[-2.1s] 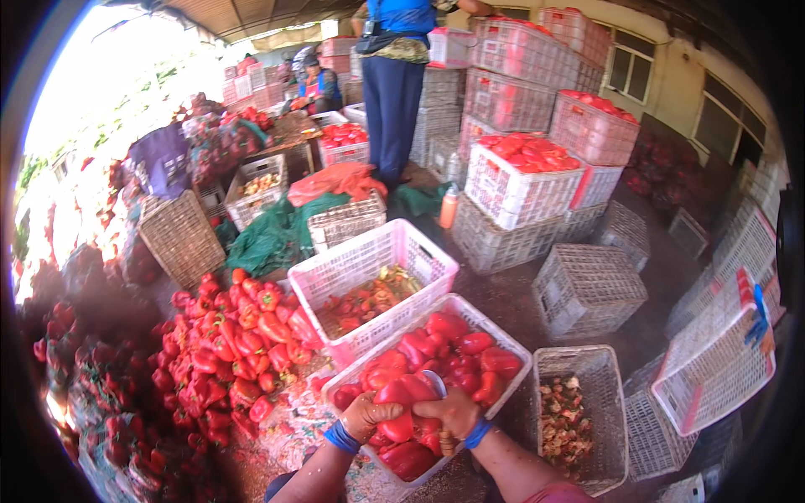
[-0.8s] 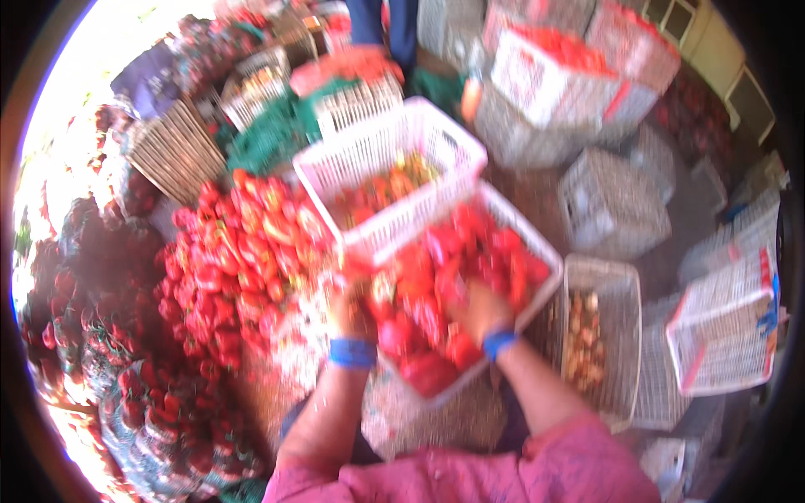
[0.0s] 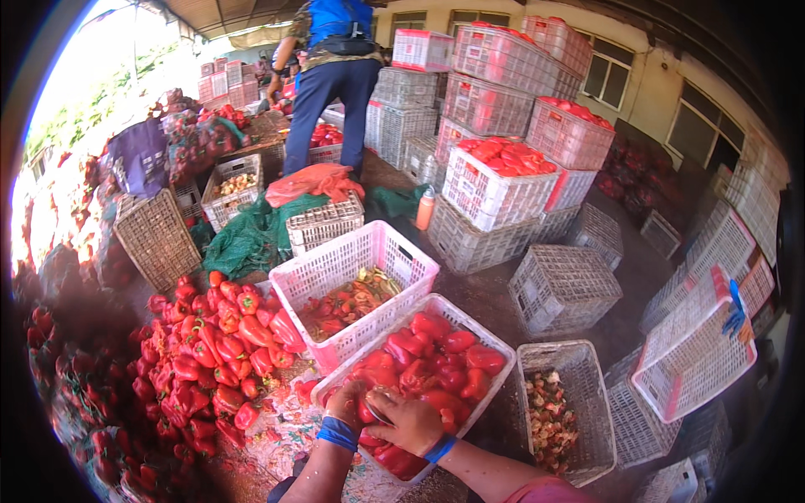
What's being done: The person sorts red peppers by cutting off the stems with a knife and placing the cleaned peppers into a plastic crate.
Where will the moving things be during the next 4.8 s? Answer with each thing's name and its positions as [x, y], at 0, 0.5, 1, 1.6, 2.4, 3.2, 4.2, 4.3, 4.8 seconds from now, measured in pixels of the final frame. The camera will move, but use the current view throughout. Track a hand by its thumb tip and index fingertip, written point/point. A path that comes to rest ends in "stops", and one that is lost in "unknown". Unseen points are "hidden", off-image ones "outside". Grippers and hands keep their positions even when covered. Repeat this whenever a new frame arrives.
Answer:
curved knife with wooden handle: hidden hidden [433, 386] [399, 402] [409, 401] [445, 387] [545, 387] [512, 386] [435, 406]
red bell pepper: [370, 407] [379, 414] [383, 403] [379, 409] [392, 403] hidden hidden hidden hidden
red bell pepper with green stem: hidden hidden hidden hidden hidden hidden [248, 406] [254, 409] [272, 424]
left hand: [358, 382]/[362, 383] [383, 404]/[388, 393] [378, 377]/[389, 373] [377, 383]/[384, 378] [384, 385]/[384, 384] [357, 377]/[348, 358] [259, 411]/[243, 399] [257, 416]/[243, 402] [276, 424]/[264, 421]
right hand: [369, 428]/[372, 394] [388, 422]/[381, 397] [410, 396]/[409, 378] [388, 411]/[387, 396] [397, 409]/[403, 401] [449, 350]/[436, 363] [537, 354]/[543, 357] [501, 355]/[507, 355] [423, 381]/[428, 378]

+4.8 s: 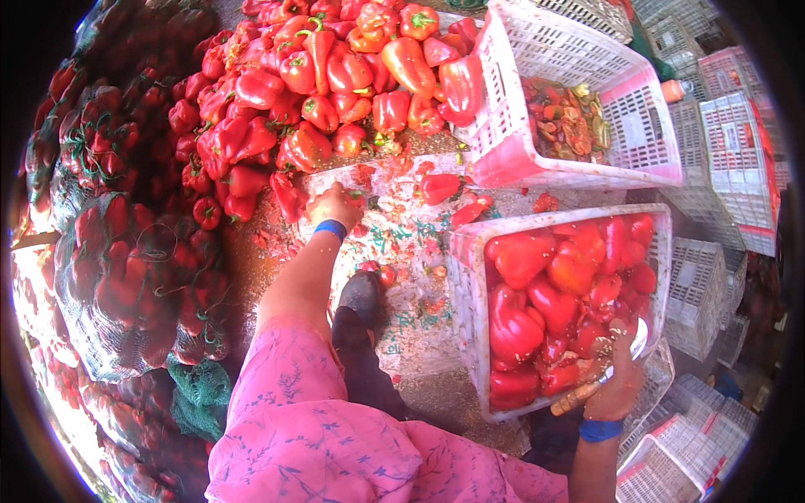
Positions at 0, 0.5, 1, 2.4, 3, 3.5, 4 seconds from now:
curved knife with wooden handle: [604, 375] [606, 379] [617, 362] [648, 367] [647, 358] [653, 349] [667, 343]
red bell pepper with green stem: [351, 201] [521, 269] [608, 357] [622, 372] [620, 339] [607, 385] [618, 331]
left hand: [357, 205]/[340, 193] [555, 305]/[515, 186] [621, 391]/[605, 300] [604, 395]/[621, 349] [613, 338]/[609, 312] [628, 374]/[636, 348] [642, 342]/[622, 291]
right hand: [625, 339]/[620, 326] [621, 370]/[575, 365] [627, 371]/[577, 373] [619, 410]/[627, 351] [638, 376]/[645, 318] [659, 345]/[633, 334] [658, 333]/[655, 316]

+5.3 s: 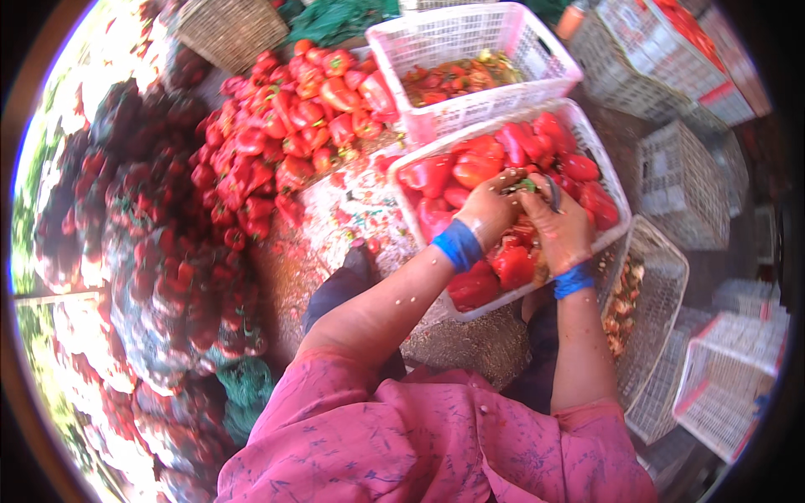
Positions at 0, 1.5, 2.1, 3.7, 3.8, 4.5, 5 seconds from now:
curved knife with wooden handle: [553, 201] [548, 232] [535, 218] [564, 208] [558, 209] [525, 256] [526, 198]
large red bell pepper: hidden [267, 232] [307, 197] [481, 230] [480, 233] [510, 211] [497, 202]
left hand: [528, 209]/[537, 184] [269, 224]/[253, 239] [299, 206]/[307, 193] [480, 255]/[478, 210] [478, 267]/[475, 216] [515, 246]/[505, 172] [506, 234]/[494, 162]
right hand: [525, 194]/[531, 178] [542, 161]/[548, 160] [541, 163]/[526, 179] [557, 181]/[547, 194] [550, 184]/[541, 196] [513, 196]/[490, 204] [521, 193]/[510, 180]

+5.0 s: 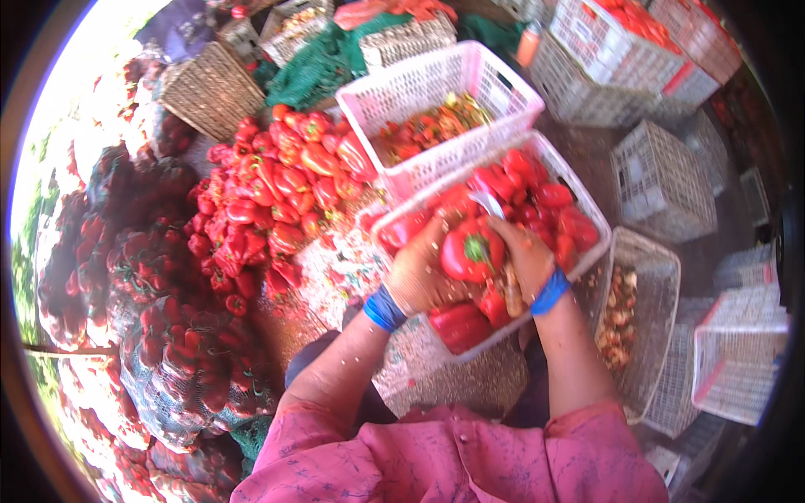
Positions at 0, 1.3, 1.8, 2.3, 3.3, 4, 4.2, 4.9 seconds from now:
curved knife with wooden handle: [502, 241] [471, 267] [512, 241] [498, 235] [471, 250] [521, 228] [523, 235] [514, 249]
large red bell pepper: [473, 251] [421, 207] [479, 230] [471, 232] [458, 227] [457, 234] [464, 240] [487, 247]
left hand: [482, 282]/[465, 216] [396, 211]/[390, 172] [469, 232]/[460, 193] [476, 260]/[466, 211] [476, 253]/[453, 219] [468, 232]/[452, 204] [480, 245]/[457, 209] [486, 270]/[481, 218]
right hand: [496, 238]/[486, 226] [455, 284]/[469, 298] [480, 247]/[486, 229] [464, 263]/[490, 209] [479, 266]/[491, 220] [502, 234]/[509, 234] [496, 231]/[497, 232] [487, 244]/[485, 254]

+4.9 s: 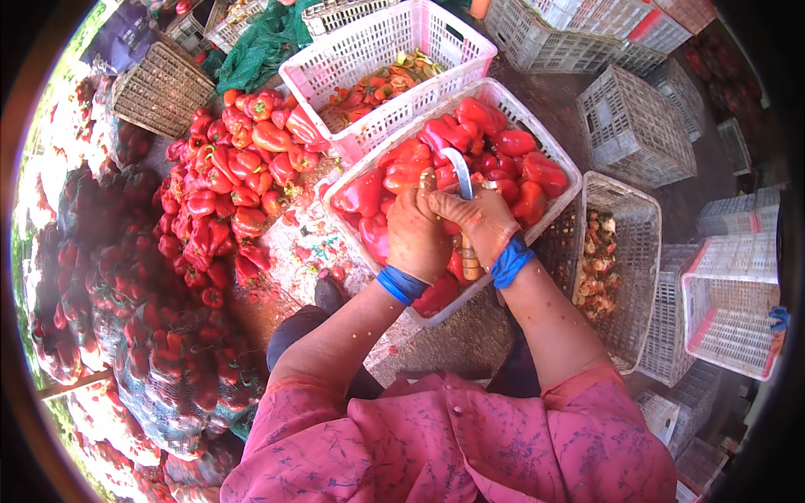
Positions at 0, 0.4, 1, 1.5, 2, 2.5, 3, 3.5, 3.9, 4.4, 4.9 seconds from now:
curved knife with wooden handle: [465, 199] [477, 190] [568, 199] [528, 185] [501, 177] [476, 153] [520, 158] [493, 158] [450, 159] [430, 196] [432, 165]
long red bell pepper: [241, 273] [241, 273] [241, 273] [241, 273] [241, 273] [241, 273] [242, 270] [258, 254] [261, 196] [374, 197] [365, 177]
left hand: [442, 225]/[427, 171] [444, 211]/[435, 171] [455, 260]/[455, 213] [454, 240]/[446, 199] [445, 211]/[434, 178] [453, 210]/[440, 175] [257, 268]/[241, 276] [259, 260]/[264, 260] [283, 218]/[277, 185] [391, 208]/[386, 169] [359, 174]/[365, 152]
right hand: [434, 196]/[436, 208] [460, 176]/[451, 197] [608, 144]/[582, 140] [628, 260]/[641, 261] [488, 175]/[489, 186] [464, 162]/[480, 174] [504, 166]/[514, 170] [502, 164]/[511, 170] [425, 165]/[431, 153] [405, 221]/[410, 185] [415, 178]/[423, 192]

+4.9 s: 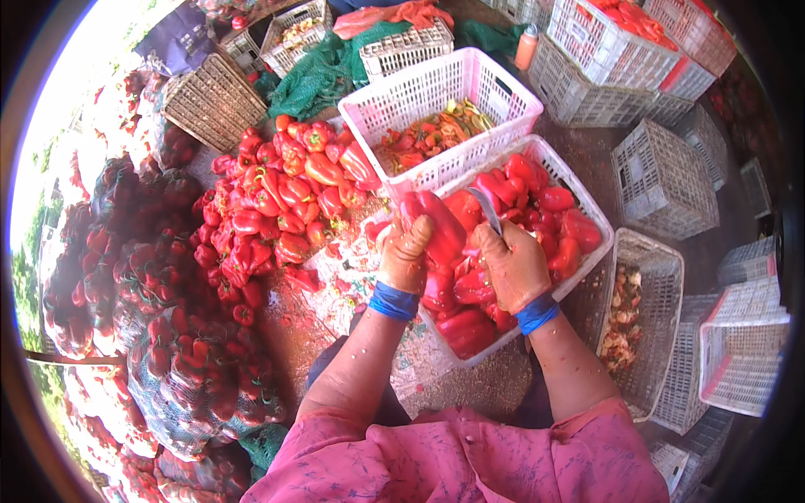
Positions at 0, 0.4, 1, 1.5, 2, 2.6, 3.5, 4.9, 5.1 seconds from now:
curved knife with wooden handle: [491, 220] [475, 227] [475, 260] [499, 244] [525, 252] [485, 259] [499, 241] [515, 260] [520, 255]
long red bell pepper: [434, 226] [443, 222] [451, 221] [481, 242] [487, 262] [465, 251] [467, 266] [457, 251] [453, 234]
left hand: [427, 222]/[430, 201] [461, 234]/[433, 205] [412, 203]/[430, 197] [456, 214]/[469, 208] [454, 223]/[483, 219] [442, 210]/[476, 215] [452, 216]/[471, 225] [442, 206]/[462, 204] [423, 195]/[443, 194]
right hand: [476, 231]/[479, 244] [461, 236]/[467, 250] [462, 266]/[478, 271] [470, 247]/[473, 239] [501, 241]/[495, 248] [470, 265]/[479, 233] [472, 248]/[474, 244] [519, 220]/[492, 240] [503, 242]/[488, 248]

